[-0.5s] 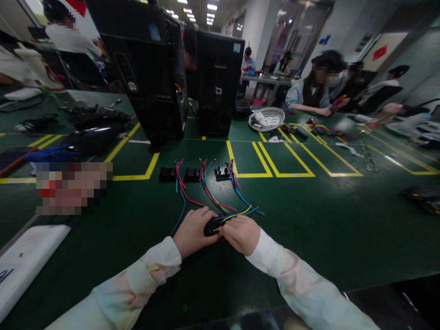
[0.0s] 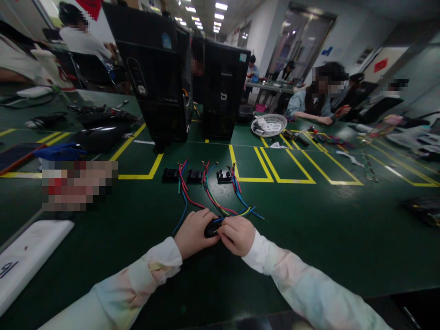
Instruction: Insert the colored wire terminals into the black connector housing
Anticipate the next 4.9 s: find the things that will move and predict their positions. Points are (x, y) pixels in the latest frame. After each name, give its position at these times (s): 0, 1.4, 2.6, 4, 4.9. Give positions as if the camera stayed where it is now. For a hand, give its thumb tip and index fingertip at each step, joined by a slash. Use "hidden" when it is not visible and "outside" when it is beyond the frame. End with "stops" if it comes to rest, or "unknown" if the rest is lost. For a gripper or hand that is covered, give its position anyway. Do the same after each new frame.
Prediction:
right hand: (222, 235)/(220, 234) (224, 231)/(222, 246) (222, 233)/(229, 239) stops

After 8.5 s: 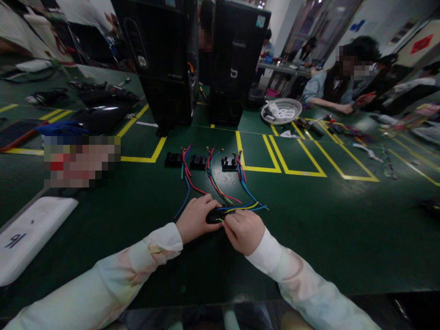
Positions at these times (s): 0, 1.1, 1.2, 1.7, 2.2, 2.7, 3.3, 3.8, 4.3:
right hand: (225, 224)/(229, 228) (224, 216)/(230, 220) (225, 215)/(230, 219) (224, 216)/(229, 220) (224, 212)/(229, 215) (224, 215)/(229, 219) (226, 215)/(230, 221) (225, 216)/(229, 222) (226, 213)/(230, 217)

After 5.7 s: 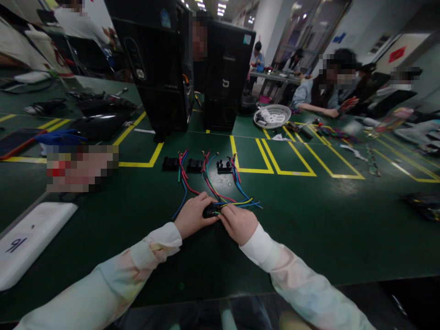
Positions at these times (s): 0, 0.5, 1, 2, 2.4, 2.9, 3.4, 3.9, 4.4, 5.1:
right hand: (221, 215)/(223, 217) (222, 216)/(221, 218) (222, 216)/(219, 214) (219, 213)/(217, 215) (218, 214)/(218, 214) (223, 218)/(221, 219) (222, 218)/(222, 219) (221, 218)/(223, 220) (223, 215)/(227, 220) (227, 218)/(228, 226)

